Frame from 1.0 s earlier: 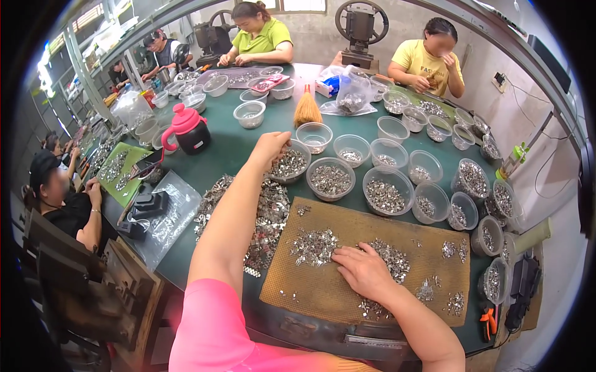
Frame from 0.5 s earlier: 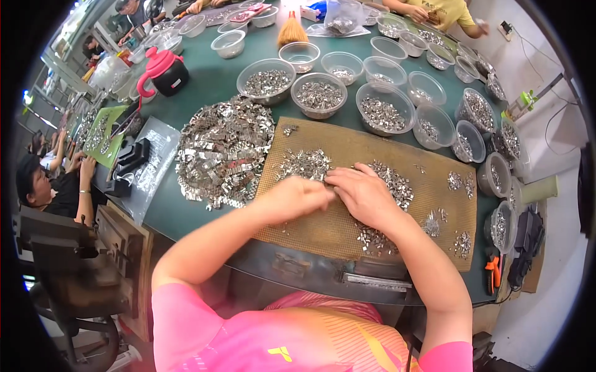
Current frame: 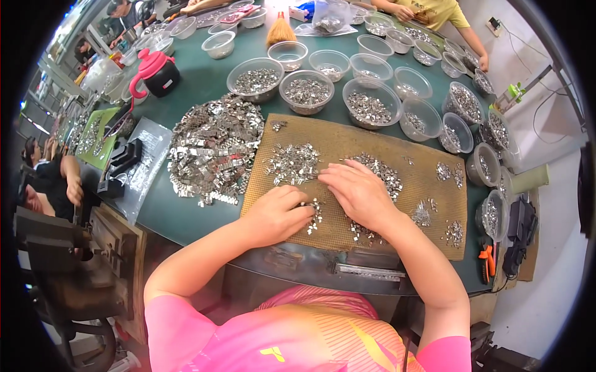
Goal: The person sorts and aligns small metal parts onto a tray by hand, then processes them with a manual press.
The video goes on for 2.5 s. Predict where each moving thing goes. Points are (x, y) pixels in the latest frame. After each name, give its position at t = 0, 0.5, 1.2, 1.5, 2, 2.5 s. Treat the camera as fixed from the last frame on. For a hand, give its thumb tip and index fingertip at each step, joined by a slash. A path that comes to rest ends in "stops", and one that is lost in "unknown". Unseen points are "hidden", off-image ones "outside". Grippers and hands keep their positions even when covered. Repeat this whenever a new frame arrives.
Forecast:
left hand: (307, 222)/(311, 212) (297, 219)/(303, 211) (303, 211)/(305, 207) (303, 216)/(310, 208) (302, 209)/(301, 202) (288, 215)/(303, 207)
right hand: (333, 188)/(324, 176) (365, 224)/(368, 220) (365, 219)/(368, 217) (366, 221)/(367, 217) (364, 219)/(368, 219) (357, 219)/(362, 219)

